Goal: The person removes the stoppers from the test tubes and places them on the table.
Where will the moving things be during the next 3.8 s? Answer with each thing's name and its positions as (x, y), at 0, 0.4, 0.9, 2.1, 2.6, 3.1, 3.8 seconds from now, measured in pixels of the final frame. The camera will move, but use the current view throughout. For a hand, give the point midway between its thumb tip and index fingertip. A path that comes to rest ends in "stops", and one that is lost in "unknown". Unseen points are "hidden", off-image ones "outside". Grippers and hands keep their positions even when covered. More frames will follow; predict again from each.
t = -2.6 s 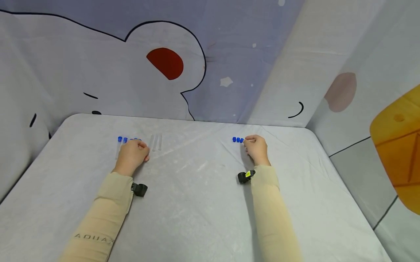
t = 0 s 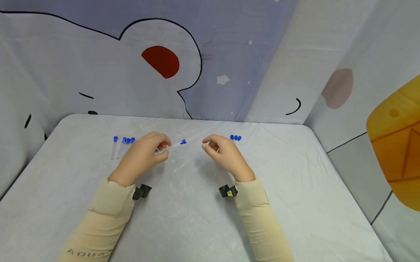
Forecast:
clear test tube: (171, 147) (176, 153) (179, 155) stops
blue stopper: (183, 142) (191, 150) (193, 154) (195, 153) (194, 155) (194, 151) (194, 151)
left hand: (166, 148) (173, 155) (176, 156) stops
right hand: (201, 145) (192, 151) (191, 156) (193, 156) (192, 157) (192, 153) (193, 152)

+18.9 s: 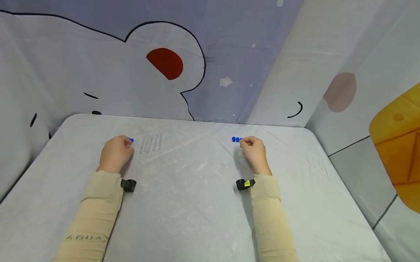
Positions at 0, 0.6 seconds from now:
right hand: (238, 142) (228, 143)

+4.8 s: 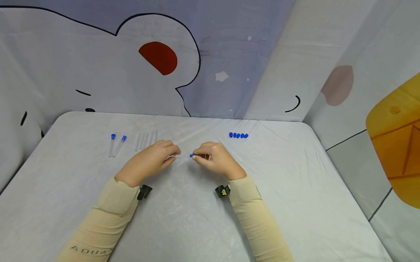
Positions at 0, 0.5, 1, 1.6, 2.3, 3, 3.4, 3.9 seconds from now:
clear test tube: (178, 156) (177, 155) (177, 156) (176, 157) (176, 157) (170, 154) (155, 145) (140, 134)
blue stopper: (192, 155) (192, 155) (191, 155) (190, 157) (190, 156) (193, 154) (201, 148) (225, 134)
left hand: (175, 157) (174, 156) (174, 156) (173, 158) (173, 157) (169, 154) (156, 143) (136, 137)
right hand: (191, 157) (190, 156) (189, 157) (188, 159) (188, 158) (191, 155) (198, 149) (222, 134)

